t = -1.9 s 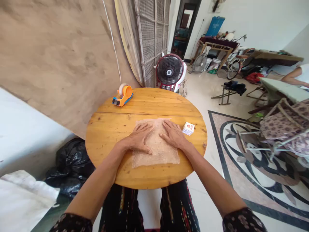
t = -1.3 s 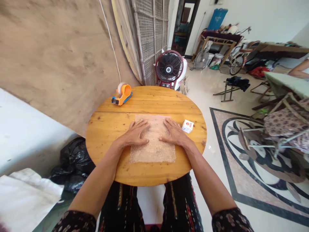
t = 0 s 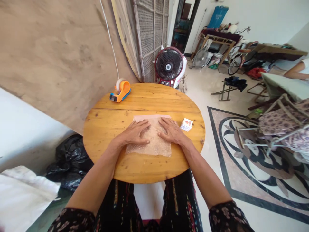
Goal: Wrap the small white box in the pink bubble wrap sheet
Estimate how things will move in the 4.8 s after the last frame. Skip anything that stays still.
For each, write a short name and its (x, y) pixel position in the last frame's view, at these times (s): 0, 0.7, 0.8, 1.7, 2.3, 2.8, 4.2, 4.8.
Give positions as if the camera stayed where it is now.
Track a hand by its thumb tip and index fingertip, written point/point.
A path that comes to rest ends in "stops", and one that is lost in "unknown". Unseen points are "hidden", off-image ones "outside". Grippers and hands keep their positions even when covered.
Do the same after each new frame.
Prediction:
right hand: (159, 134)/(159, 121) (161, 125)/(158, 122) (161, 120)/(157, 118) (155, 120)/(156, 115) (155, 120)/(157, 114) (155, 127)/(157, 114) (170, 127)/(168, 113) (184, 132)/(184, 122)

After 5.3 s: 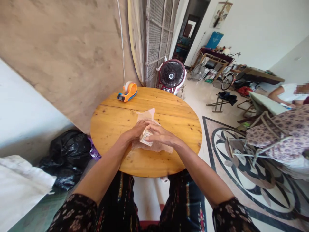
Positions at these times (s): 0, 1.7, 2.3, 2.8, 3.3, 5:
pink bubble wrap sheet: hidden (152, 135) (151, 133) (152, 133) (152, 133) (153, 124)
small white box: (147, 137) (155, 127) stops
right hand: (146, 140)/(146, 135) (155, 131)/(153, 124) (156, 132)/(153, 125) (156, 132)/(153, 125) (157, 131)/(156, 121) (159, 125)/(159, 126)

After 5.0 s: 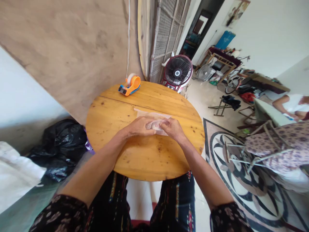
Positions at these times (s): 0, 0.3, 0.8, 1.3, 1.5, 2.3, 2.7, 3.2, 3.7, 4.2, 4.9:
pink bubble wrap sheet: (154, 124) (156, 124) (157, 127) (157, 128) (157, 128) (156, 129) (159, 130) (158, 132) (154, 139) (154, 136) (159, 129)
small white box: (156, 126) (157, 127) (157, 130) (157, 131) (157, 131) (156, 131) (158, 132) (157, 133) (156, 132) (155, 132) (160, 131)
left hand: (156, 132)/(160, 125) (154, 125)/(158, 125) (153, 126)/(154, 128) (153, 126)/(154, 128) (152, 126)/(153, 128) (152, 128)/(151, 123) (157, 130)/(151, 129) (152, 148)/(151, 145) (149, 156)/(149, 151) (143, 155)/(148, 151) (153, 130)/(154, 129)
right hand: (161, 124)/(161, 126) (161, 124)/(163, 127) (161, 127)/(164, 129) (161, 127)/(164, 130) (162, 127)/(165, 130) (162, 128)/(162, 130) (166, 125)/(164, 128) (164, 133)/(161, 126) (157, 138)/(154, 126) (157, 138)/(154, 125) (167, 131)/(161, 124)

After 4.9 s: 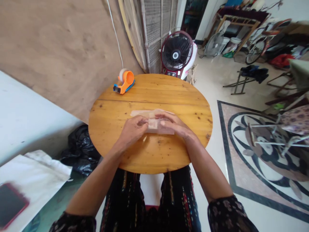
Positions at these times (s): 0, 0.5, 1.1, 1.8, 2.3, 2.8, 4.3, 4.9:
left hand: (146, 124)/(149, 123) (147, 123)/(149, 123) (148, 122)/(146, 122) (148, 121)/(149, 118) (149, 121)/(149, 117) (143, 122)/(143, 121) (147, 127)/(141, 127) (145, 127)/(141, 129)
right hand: (159, 123)/(155, 117) (159, 120)/(158, 123) (161, 120)/(160, 122) (162, 122)/(155, 120) (155, 126)/(149, 124) stops

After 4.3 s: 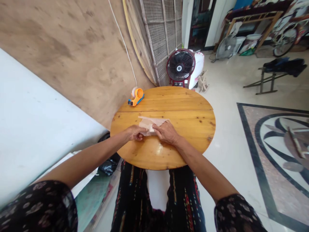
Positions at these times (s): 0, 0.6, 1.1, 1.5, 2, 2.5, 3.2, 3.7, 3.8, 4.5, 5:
pink bubble wrap sheet: (151, 125) (152, 125) (152, 125) (152, 124) (153, 124) (153, 124) (155, 124) (154, 121) (155, 121) (157, 124) (160, 125)
left hand: (150, 131)/(145, 130) (149, 131)/(146, 132) (151, 129)/(149, 131) (150, 127)/(150, 128) (152, 125)/(151, 128) (152, 127)/(153, 129) (153, 129)/(156, 129) (152, 130)/(156, 129) (152, 130)/(156, 130) (151, 131)/(155, 132) (152, 132)/(159, 132)
right hand: (155, 130)/(153, 128) (155, 130)/(153, 128) (155, 130)/(153, 128) (155, 131)/(154, 129) (155, 131)/(152, 129) (156, 131)/(153, 124) (157, 130)/(154, 121) (157, 125)/(155, 115) (159, 121)/(157, 113) (160, 126)/(160, 125) (166, 128)/(167, 127)

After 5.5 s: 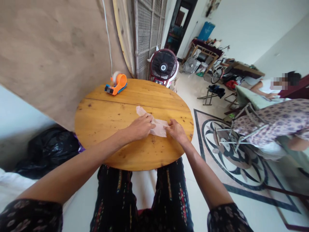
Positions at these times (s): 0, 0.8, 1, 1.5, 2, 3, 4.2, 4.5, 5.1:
pink bubble wrap sheet: (154, 124) (153, 123) (154, 121) (153, 120) (153, 121) (149, 121) (150, 115) (149, 117) (152, 114)
left hand: (149, 129)/(153, 129) (149, 129)/(153, 129) (148, 129)/(154, 129) (148, 128)/(155, 129) (149, 128)/(157, 124) (146, 127)/(156, 113) (149, 126)/(153, 126) stops
right hand: (165, 127)/(168, 121) (163, 131)/(167, 122) (163, 130)/(167, 122) (159, 127)/(165, 119) unknown

